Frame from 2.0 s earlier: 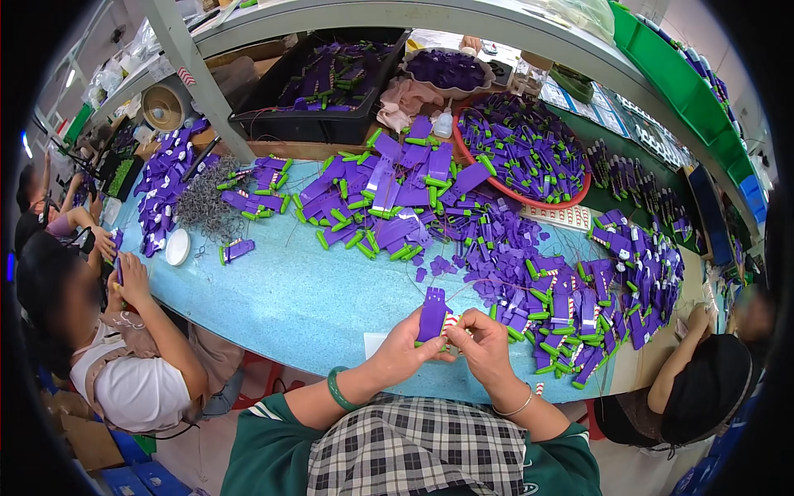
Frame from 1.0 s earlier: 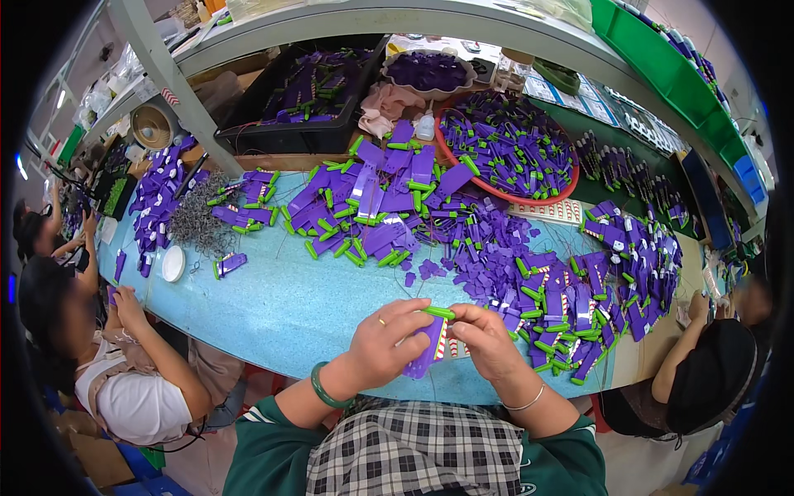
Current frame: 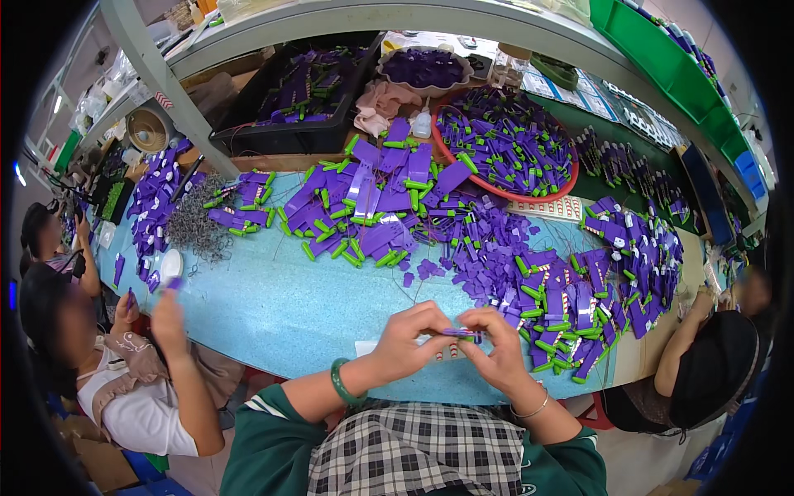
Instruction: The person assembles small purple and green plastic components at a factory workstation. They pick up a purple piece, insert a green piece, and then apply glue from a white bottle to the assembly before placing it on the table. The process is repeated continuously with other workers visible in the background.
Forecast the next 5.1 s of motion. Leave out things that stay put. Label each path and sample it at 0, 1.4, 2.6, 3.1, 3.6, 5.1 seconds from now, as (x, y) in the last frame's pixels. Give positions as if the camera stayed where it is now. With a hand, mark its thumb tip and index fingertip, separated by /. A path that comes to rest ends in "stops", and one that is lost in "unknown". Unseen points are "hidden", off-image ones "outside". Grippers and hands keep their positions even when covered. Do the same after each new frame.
purple plastic panel with green bar: (457, 332) (430, 344) (435, 323) (442, 338) (418, 302) hidden
red and white striped sticker: hidden hidden hidden hidden (444, 356) (420, 356)
left hand: (453, 338)/(450, 333) (441, 353)/(445, 343) (436, 331)/(440, 323) (444, 349)/(439, 344) (423, 302)/(428, 302) (406, 331)/(411, 323)
right hand: (464, 337)/(466, 324) (441, 376)/(437, 341) (449, 328)/(452, 324) (443, 337)/(453, 333) (430, 331)/(431, 300) (428, 350)/(429, 345)

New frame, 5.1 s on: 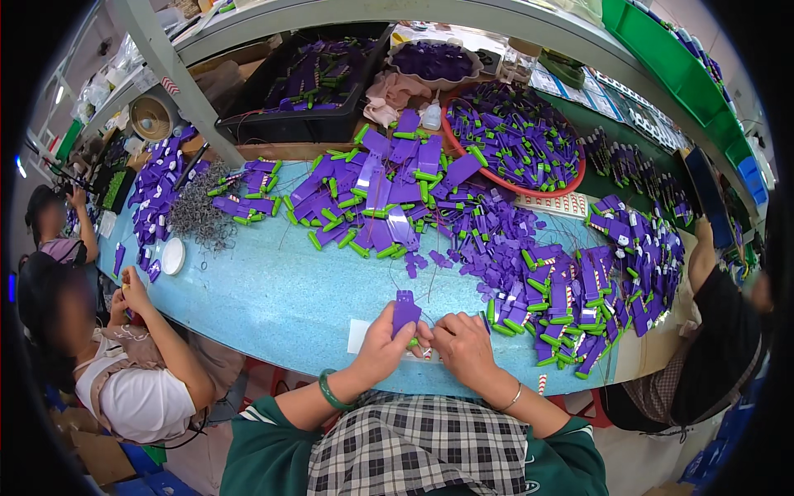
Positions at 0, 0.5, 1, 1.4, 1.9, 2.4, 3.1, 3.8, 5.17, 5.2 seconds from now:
purple plastic panel with green bar: (406, 317) (412, 313) (411, 310) (427, 306) (429, 308) (433, 321) (433, 333) (450, 354) (487, 294) (488, 292)
white sticker backing strip: (397, 340) (432, 340) stops
red and white striped sticker: (426, 348) (430, 334) (437, 314) (445, 312) (445, 317) (452, 325) (448, 328) hidden (505, 293) (505, 292)
left hand: (412, 323)/(417, 316) (428, 324)/(427, 324) (431, 323)/(430, 326) (429, 320)/(440, 298) (432, 328)/(444, 301) (444, 336)/(453, 319) (435, 332)/(431, 325) (432, 350)/(437, 354) (461, 309)/(472, 294) (461, 316)/(472, 299)
right hand: (433, 343)/(434, 337) (456, 321)/(462, 314) (445, 326)/(451, 311) (440, 324)/(448, 322) (441, 327)/(451, 325) (446, 332)/(460, 327) (465, 316)/(448, 307) (447, 339)/(443, 360) (484, 312)/(481, 294) (484, 312)/(481, 294)

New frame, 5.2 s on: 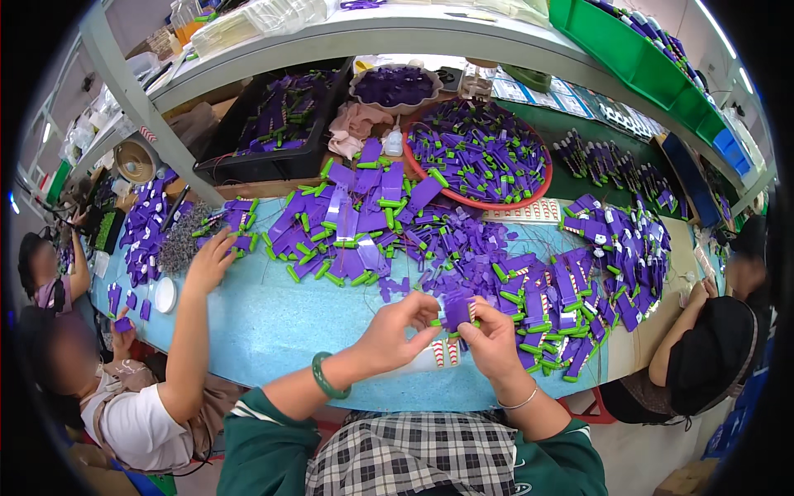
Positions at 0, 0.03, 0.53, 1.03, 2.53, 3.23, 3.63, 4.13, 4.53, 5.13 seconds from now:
purple plastic panel with green bar: (458, 311) (459, 309) (443, 331) (434, 350) (422, 335) (439, 351) (557, 269) hidden hidden hidden
purple plastic panel with green bar: (426, 191) (426, 191) (426, 191) (426, 191) (426, 191) (426, 191) (425, 189) (349, 254) (392, 343) (394, 337)
red and white striped sticker: (473, 309) (473, 308) (458, 334) (443, 347) hidden hidden hidden hidden hidden hidden
red and white striped sticker: (438, 353) (438, 353) (438, 353) (438, 353) (438, 353) (438, 353) (438, 353) (438, 355) (431, 350) (417, 339)
small purple and green plastic clip: (435, 321) (434, 323) (415, 324) (417, 339) (437, 338) hidden hidden hidden hidden hidden
left hand: (434, 328)/(443, 312) (435, 335)/(443, 317) (413, 335)/(413, 322) (414, 350)/(419, 340) (426, 342)/(428, 339) (452, 357)/(449, 359) (428, 206)/(414, 188) (345, 250)/(358, 232) (406, 355)/(406, 340) (415, 347)/(420, 344)
right hand: (457, 328)/(452, 312) (456, 328)/(452, 312) (452, 347)/(453, 322) (450, 360)/(436, 343) (441, 337)/(444, 337) (443, 342)/(450, 343) (536, 287)/(544, 272) (442, 351)/(439, 342) (426, 361)/(425, 359) (428, 348)/(433, 332)

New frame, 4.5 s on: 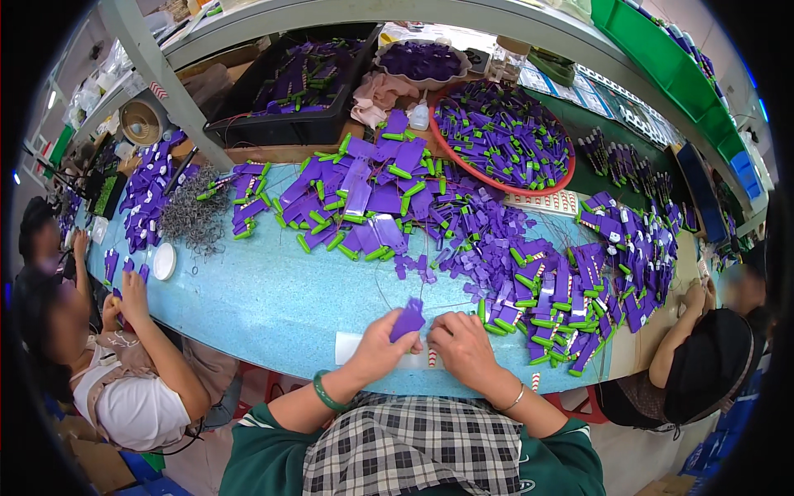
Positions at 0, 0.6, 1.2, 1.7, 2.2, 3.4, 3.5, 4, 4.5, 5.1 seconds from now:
purple plastic panel with green bar: (407, 322) (412, 316) (422, 309) (425, 314) (436, 340) (448, 357) (447, 351) (497, 296) (473, 308) (452, 306)
red and white striped sticker: (446, 332) (436, 320) (441, 317) (444, 323) (434, 339) (453, 341) (457, 346) (505, 301) (484, 309) hidden
small purple and green plastic clip: hidden hidden hidden hidden hidden hidden hidden hidden (430, 257) (433, 307)
left hand: (417, 335)/(418, 320) (430, 328)/(435, 325) (427, 325)/(438, 302) (440, 335)/(446, 313) (439, 325)/(442, 354) (425, 355)/(430, 360) (424, 349)/(431, 352) (444, 269)/(438, 254) (425, 268)/(427, 256) (435, 318)/(438, 302)
right hand: (436, 344)/(436, 341) (444, 330)/(451, 314) (437, 327)/(444, 323) (439, 331)/(449, 330) (425, 348)/(429, 322) (441, 348)/(437, 372) (455, 370)/(457, 395) (486, 315)/(484, 301) (471, 323)/(466, 301) (454, 325)/(446, 307)

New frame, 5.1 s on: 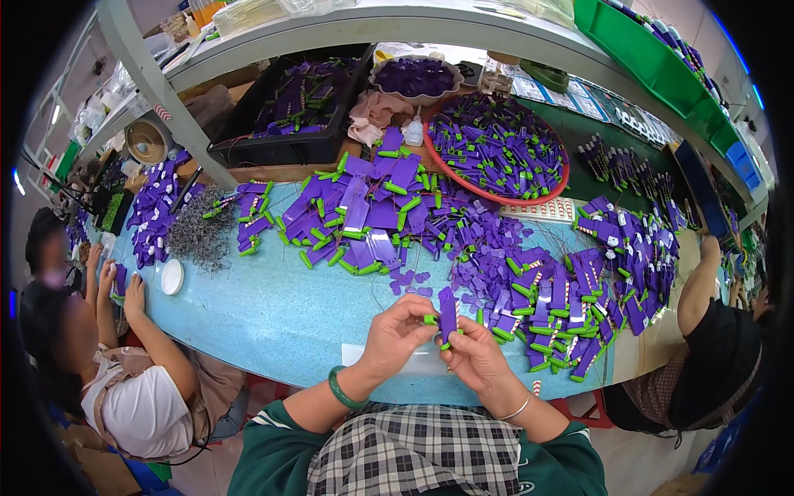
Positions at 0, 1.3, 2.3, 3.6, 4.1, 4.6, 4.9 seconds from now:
purple plastic panel with green bar: (447, 316) (406, 336) (427, 339) hidden hidden hidden hidden
purple plastic panel with green bar: hidden hidden hidden (348, 220) (411, 334) (417, 326) (419, 320)
white sticker backing strip: (402, 362) (402, 362) (402, 362) (402, 362) (392, 375) (386, 371) (382, 369)
red and white striped sticker: (448, 361) (448, 361) (448, 361) (448, 361) (439, 361) (437, 329) (441, 329)
left hand: (433, 329)/(435, 314) (410, 346)/(406, 334) (436, 342)/(436, 335) (349, 255)/(351, 250) (416, 335)/(419, 329) (435, 341)/(437, 340) (423, 330)/(430, 312)
right hand: (452, 335)/(444, 318) (430, 337)/(435, 333) (439, 328)/(443, 322) (449, 359)/(444, 353) (444, 353)/(441, 346) (453, 329)/(458, 321) (442, 337)/(446, 336)

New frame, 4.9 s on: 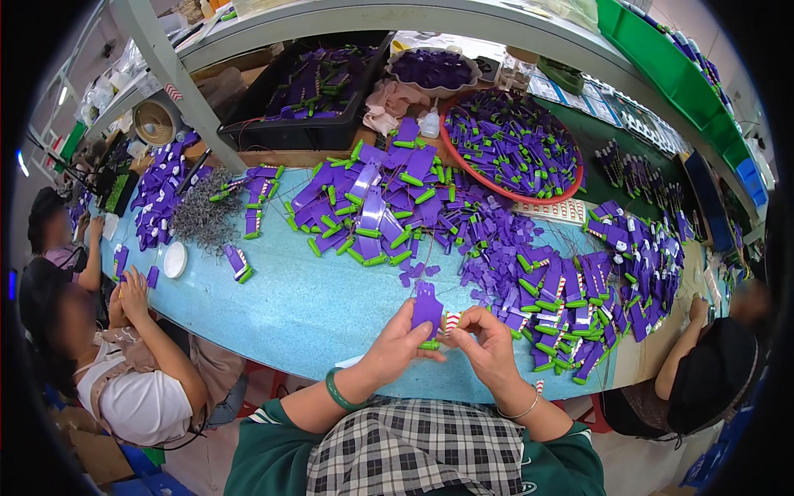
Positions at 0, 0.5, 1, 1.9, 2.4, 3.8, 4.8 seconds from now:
purple plastic panel with green bar: (427, 314) (431, 316) (435, 326) (450, 343) (421, 344) (508, 302) (463, 328)
red and white striped sticker: (452, 324) (447, 322) (450, 330) (440, 342) (440, 337) (531, 305) (476, 327)
left hand: (431, 323)/(439, 306) (434, 333)/(446, 309) (447, 344)/(452, 326) (456, 340)/(450, 365) (430, 344)/(424, 336) (438, 255)/(441, 249) (435, 325)/(435, 310)
right hand: (450, 332)/(454, 331) (445, 336)/(452, 330) (449, 337)/(460, 339) (431, 355)/(429, 342) (467, 324)/(450, 315) (502, 319)/(505, 303) (468, 343)/(474, 317)

